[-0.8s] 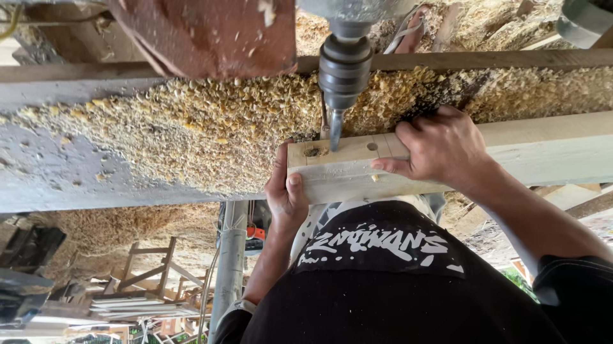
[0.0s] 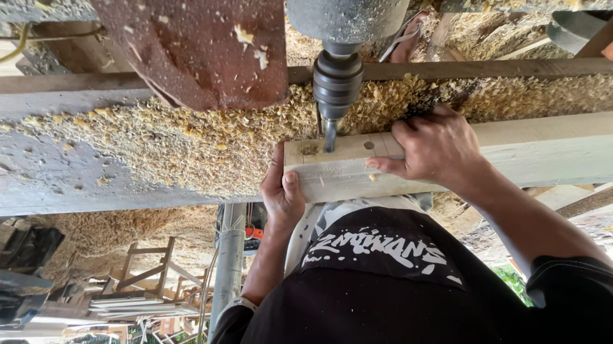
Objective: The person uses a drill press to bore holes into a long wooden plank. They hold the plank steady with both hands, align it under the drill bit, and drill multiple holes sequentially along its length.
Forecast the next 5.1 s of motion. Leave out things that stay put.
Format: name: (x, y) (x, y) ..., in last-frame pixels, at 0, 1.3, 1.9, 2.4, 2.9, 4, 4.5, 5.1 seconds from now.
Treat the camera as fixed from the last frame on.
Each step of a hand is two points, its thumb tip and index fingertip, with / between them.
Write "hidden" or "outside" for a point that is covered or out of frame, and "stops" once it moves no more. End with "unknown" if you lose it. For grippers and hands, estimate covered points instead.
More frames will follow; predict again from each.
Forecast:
long pale wooden plank: (448, 158) (457, 142) (460, 140) (444, 155) (446, 168) (446, 166) (443, 159) (453, 156)
left hand: (291, 175)/(277, 147) (291, 156)/(276, 126) (291, 152)/(279, 124) (288, 157)/(274, 124) (292, 180)/(279, 149) (297, 172)/(281, 140) (295, 172)/(278, 139) (294, 159)/(279, 126)
right hand: (377, 168)/(411, 138) (381, 151)/(425, 130) (386, 149)/(425, 121) (385, 153)/(423, 138) (378, 170)/(410, 143) (392, 166)/(425, 141) (395, 157)/(433, 138) (399, 148)/(432, 126)

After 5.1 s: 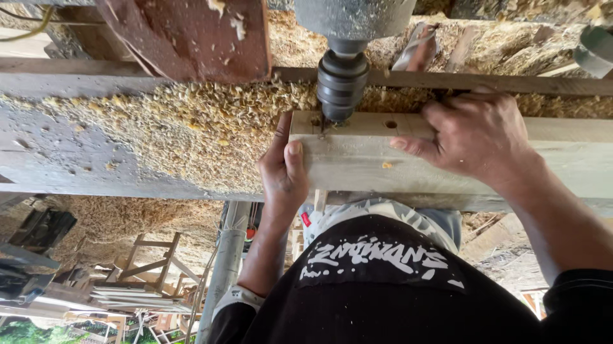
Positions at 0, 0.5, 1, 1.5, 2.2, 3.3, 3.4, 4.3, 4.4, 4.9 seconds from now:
long pale wooden plank: (455, 155) (436, 164) (441, 174) (441, 174) (435, 161) (444, 156) (445, 159) (437, 157) (437, 155) (441, 152)
left hand: (295, 142)/(283, 111) (286, 167)/(278, 138) (287, 177)/(282, 147) (281, 177)/(278, 147) (280, 162)/(274, 134) (279, 163)/(276, 135) (278, 164)/(276, 135) (284, 159)/(278, 133) stops
right hand: (401, 143)/(437, 127) (377, 164)/(413, 145) (417, 173)/(456, 156) (413, 174)/(454, 161) (416, 161)/(451, 144) (414, 161)/(455, 153) (411, 163)/(454, 156) (422, 161)/(455, 144) stops

